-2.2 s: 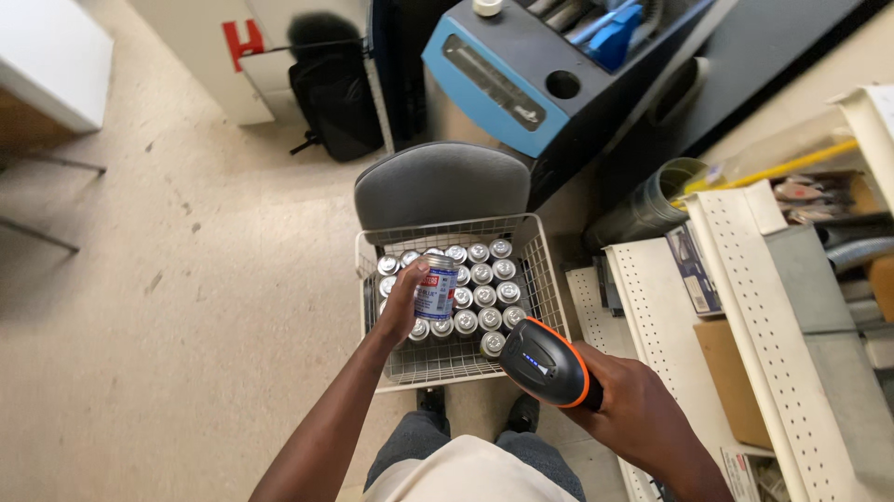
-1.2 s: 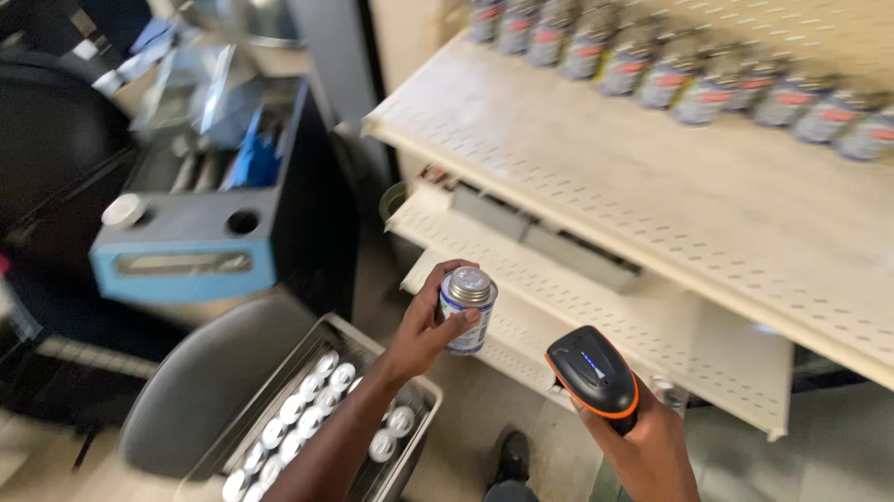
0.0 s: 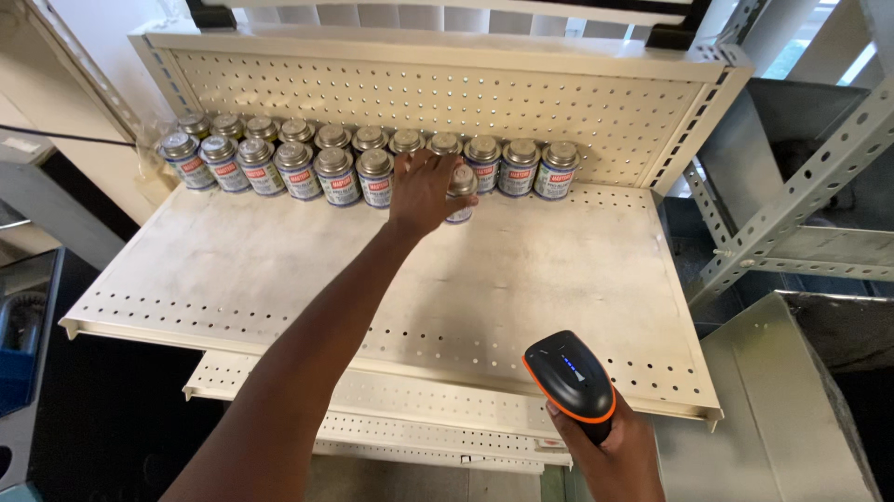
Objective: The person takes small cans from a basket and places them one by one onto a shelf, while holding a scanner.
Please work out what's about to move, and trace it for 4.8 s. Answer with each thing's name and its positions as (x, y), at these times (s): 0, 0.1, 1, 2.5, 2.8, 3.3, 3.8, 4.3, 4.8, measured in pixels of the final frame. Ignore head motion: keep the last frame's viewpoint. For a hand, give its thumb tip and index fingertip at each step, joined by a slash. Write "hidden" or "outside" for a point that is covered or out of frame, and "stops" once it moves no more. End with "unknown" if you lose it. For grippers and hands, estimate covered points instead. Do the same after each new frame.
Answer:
black and orange barcode scanner: (570, 379) (569, 378) (482, 396) outside outside outside outside outside outside
left hand: (475, 204)/(456, 170) (474, 201)/(452, 171) (401, 267)/(393, 243) outside outside outside outside outside outside
right hand: (553, 409)/(562, 409) (552, 409)/(562, 410) (472, 432)/(482, 420) outside outside outside outside outside outside

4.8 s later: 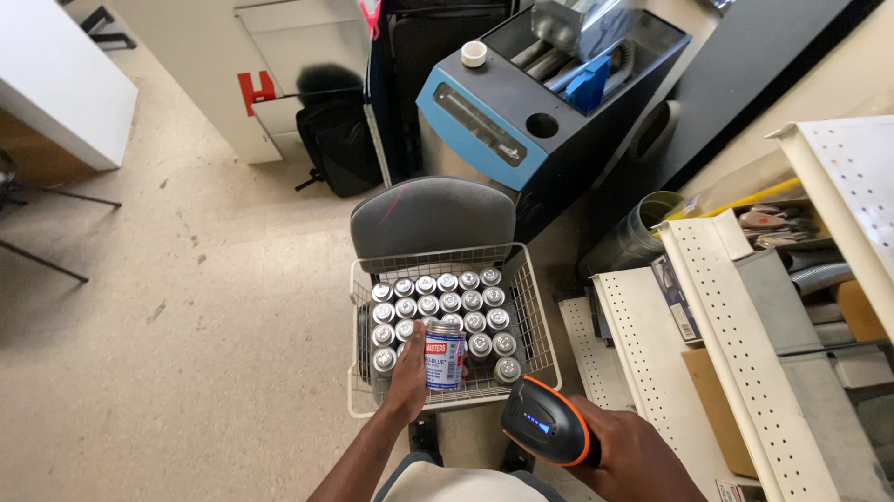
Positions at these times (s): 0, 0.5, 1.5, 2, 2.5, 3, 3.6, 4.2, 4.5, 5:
black and orange barcode scanner: (548, 423) (573, 427) outside outside outside outside (792, 489) (566, 403) (552, 403) (556, 410)
small metal can with blue label: (444, 357) (467, 350) outside outside outside outside stops
left hand: (418, 327)/(455, 339) (454, 321)/(477, 337) outside outside outside outside (642, 361)/(648, 351) (478, 382)/(473, 369) (486, 385)/(478, 370) (492, 371)/(520, 352)
right hand: (556, 459)/(541, 413) (569, 465)/(567, 406) outside outside outside outside outside/(781, 496) (561, 435)/(569, 396) (550, 432)/(556, 403) (554, 435)/(560, 416)

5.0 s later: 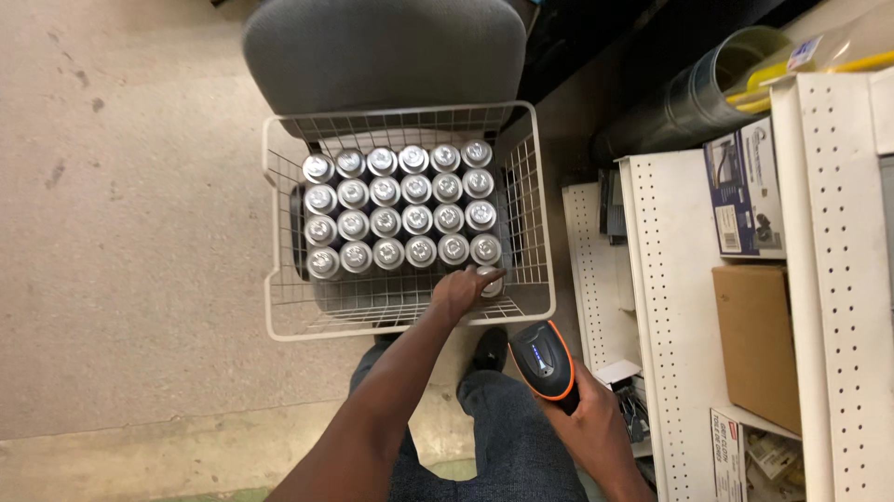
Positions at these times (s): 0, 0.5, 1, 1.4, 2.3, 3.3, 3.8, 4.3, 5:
black and orange barcode scanner: (543, 363) (569, 371) (582, 362) (603, 385) (572, 454) outside outside outside outside
small metal can with blue label: (490, 283) (468, 284) (421, 318) (371, 366) (337, 376) outside hidden outside outside
left hand: (467, 286)/(506, 265) (467, 302)/(477, 261) (418, 302)/(432, 257) (356, 313)/(401, 271) (334, 304)/(391, 261) outside unknown
right hand: (537, 397)/(548, 370) (559, 405)/(571, 372) (576, 406)/(582, 356) (598, 436)/(599, 359) outside/(561, 450) outside outside outside outside

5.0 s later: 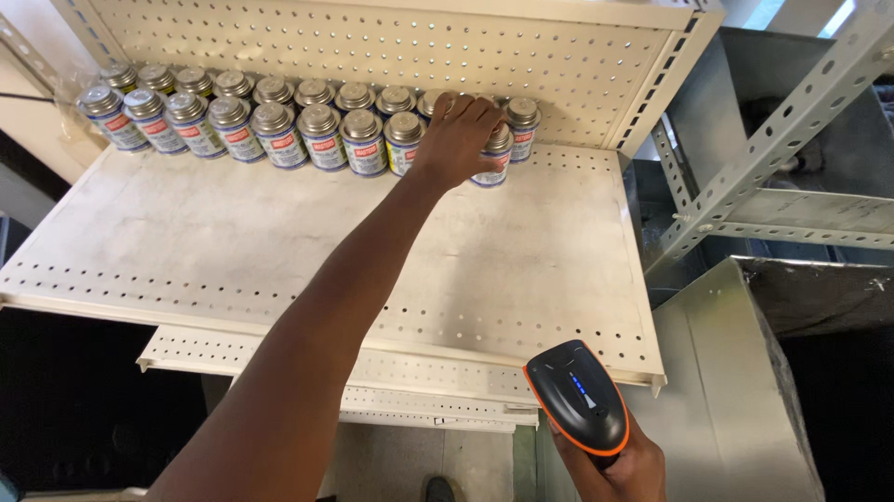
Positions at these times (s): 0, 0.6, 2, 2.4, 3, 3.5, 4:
black and orange barcode scanner: (577, 400) (465, 393) outside outside outside outside outside
left hand: (495, 170)/(499, 122) (328, 320)/(323, 291) outside outside outside outside outside
right hand: (555, 425)/(576, 378) (448, 426)/(460, 401) outside outside outside outside outside

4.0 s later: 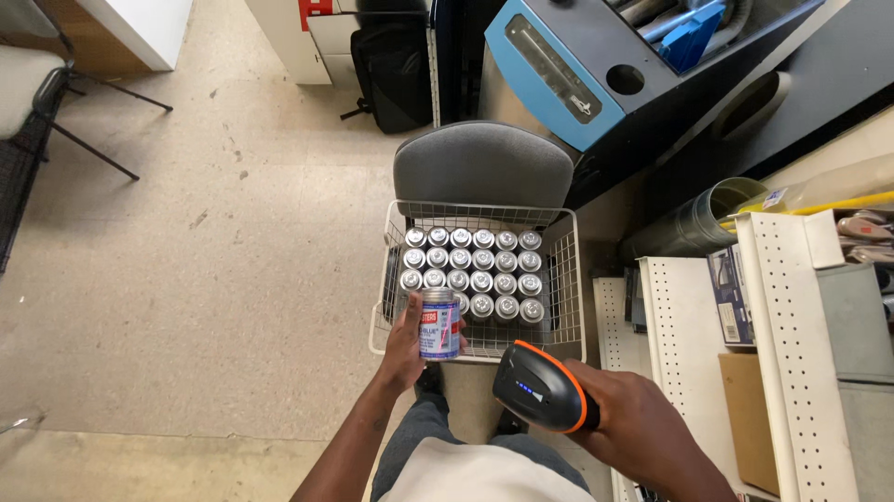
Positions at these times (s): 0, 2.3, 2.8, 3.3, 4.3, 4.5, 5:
black and orange barcode scanner: (543, 389) hidden hidden hidden (639, 353) (600, 346) (546, 348)
small metal can with blue label: (439, 325) outside outside outside stops
left hand: (414, 296)/(453, 303) outside outside outside (478, 284)/(478, 273) (448, 304)/(445, 294) (434, 331)/(416, 312)

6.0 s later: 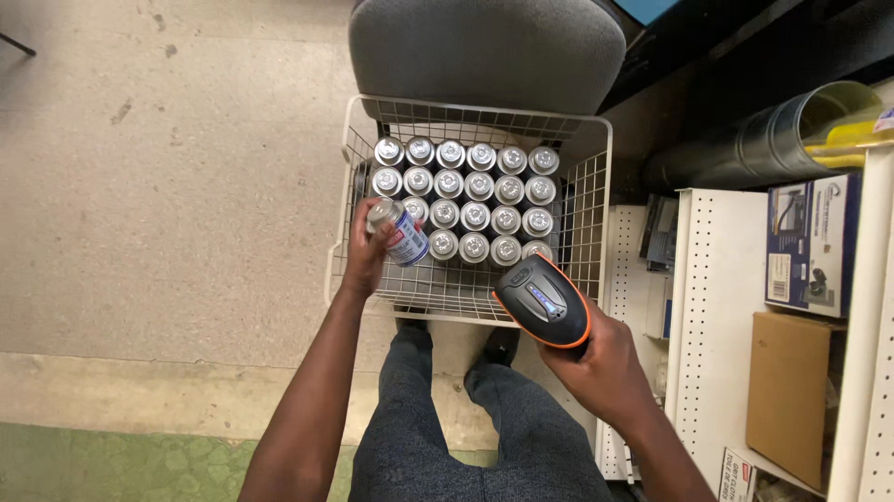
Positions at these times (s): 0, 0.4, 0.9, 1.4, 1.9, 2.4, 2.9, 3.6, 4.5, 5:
black and orange barcode scanner: (542, 303) (544, 302) (565, 323) (630, 352) (791, 423) outside outside outside outside (751, 313)
small metal can with blue label: (398, 233) (403, 215) (422, 227) (484, 220) (602, 229) hidden hidden outside hidden hidden
left hand: (396, 225)/(389, 207) (377, 180)/(418, 180) (402, 172)/(440, 191) (458, 153)/(498, 182) (591, 172)/(602, 173) outside outside outside outside (489, 225)/(489, 217)
right hand: (538, 339)/(541, 289) (542, 344)/(539, 279) (592, 364)/(561, 310) (645, 404)/(632, 339) (733, 477)/(784, 422) outside outside outside outside (729, 355)/(756, 291)

